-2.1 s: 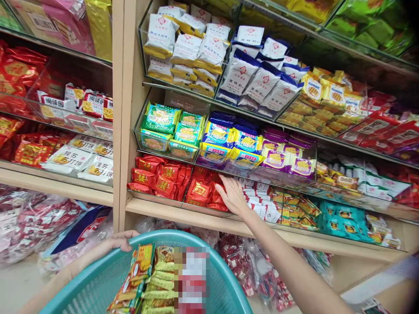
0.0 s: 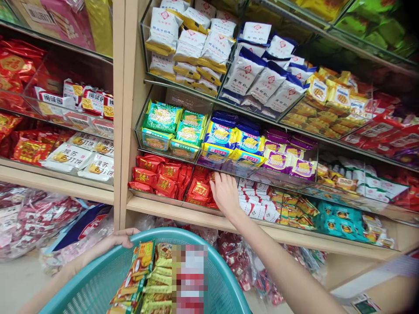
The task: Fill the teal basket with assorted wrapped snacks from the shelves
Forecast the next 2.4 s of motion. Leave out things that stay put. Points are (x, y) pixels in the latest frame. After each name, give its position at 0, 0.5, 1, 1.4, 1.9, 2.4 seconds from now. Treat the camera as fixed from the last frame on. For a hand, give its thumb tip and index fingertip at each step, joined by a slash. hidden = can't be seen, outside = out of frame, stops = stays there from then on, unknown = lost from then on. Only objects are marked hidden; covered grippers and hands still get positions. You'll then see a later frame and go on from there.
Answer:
red snack packet with gold label: (200, 188) (199, 189) (200, 189) (199, 186) (202, 204) (204, 190)
right hand: (213, 180)/(215, 175) (203, 185)/(201, 183) (198, 190)/(203, 186) (199, 188)/(201, 184) (202, 205)/(203, 201) (202, 188)/(203, 185)

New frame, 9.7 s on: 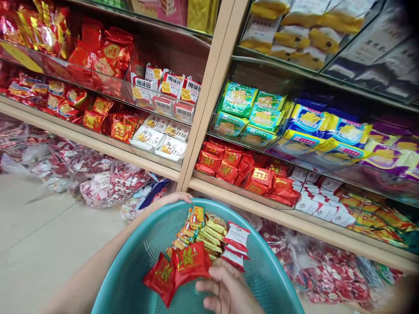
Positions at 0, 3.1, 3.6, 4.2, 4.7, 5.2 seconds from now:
teal plastic basket: (195, 266) (195, 249) (196, 247) (195, 251) (196, 260) (195, 260)
red snack packet with gold character: hidden hidden (215, 161) (224, 170) (171, 257) (169, 258)
right hand: (207, 263)/(213, 266) (211, 163)/(211, 157) (209, 163)/(211, 159) (216, 168)/(217, 165) (175, 263)/(179, 254) (169, 273)/(176, 256)

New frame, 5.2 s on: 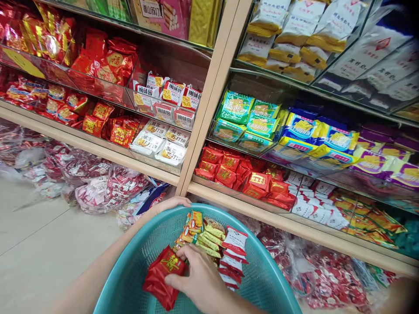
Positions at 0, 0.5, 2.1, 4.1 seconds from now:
teal plastic basket: (195, 267) (196, 266) (195, 250) (198, 255)
red snack packet with gold character: hidden hidden (211, 154) (177, 251)
right hand: (169, 280)/(176, 262) (171, 285)/(170, 251) (214, 159)/(212, 152) (196, 226)/(192, 220)

